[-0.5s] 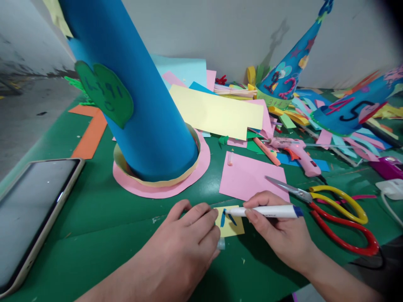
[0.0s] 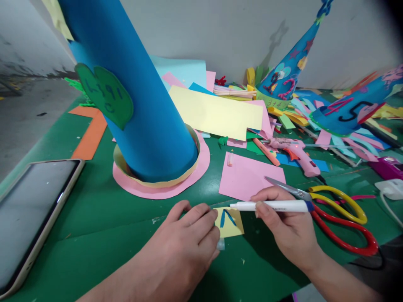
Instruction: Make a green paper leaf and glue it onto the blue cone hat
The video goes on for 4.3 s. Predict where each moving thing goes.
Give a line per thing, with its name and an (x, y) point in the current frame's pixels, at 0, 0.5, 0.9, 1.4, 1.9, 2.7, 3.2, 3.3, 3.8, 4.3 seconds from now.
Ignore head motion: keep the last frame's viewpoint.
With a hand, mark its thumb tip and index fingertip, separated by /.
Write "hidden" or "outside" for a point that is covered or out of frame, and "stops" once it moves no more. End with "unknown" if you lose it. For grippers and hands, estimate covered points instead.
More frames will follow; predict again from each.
white marker with blue end: (271, 206) (265, 218) (263, 220) (262, 220) (263, 219) (265, 219) (270, 218) (271, 218) (277, 212) (267, 221)
right hand: (255, 206)/(252, 205) (247, 221)/(245, 225) (245, 223)/(241, 226) (244, 224)/(239, 227) (246, 222)/(244, 226) (246, 221)/(247, 227) (250, 218)/(254, 225) (251, 216)/(255, 224) (259, 207)/(262, 216) (250, 223)/(249, 225)

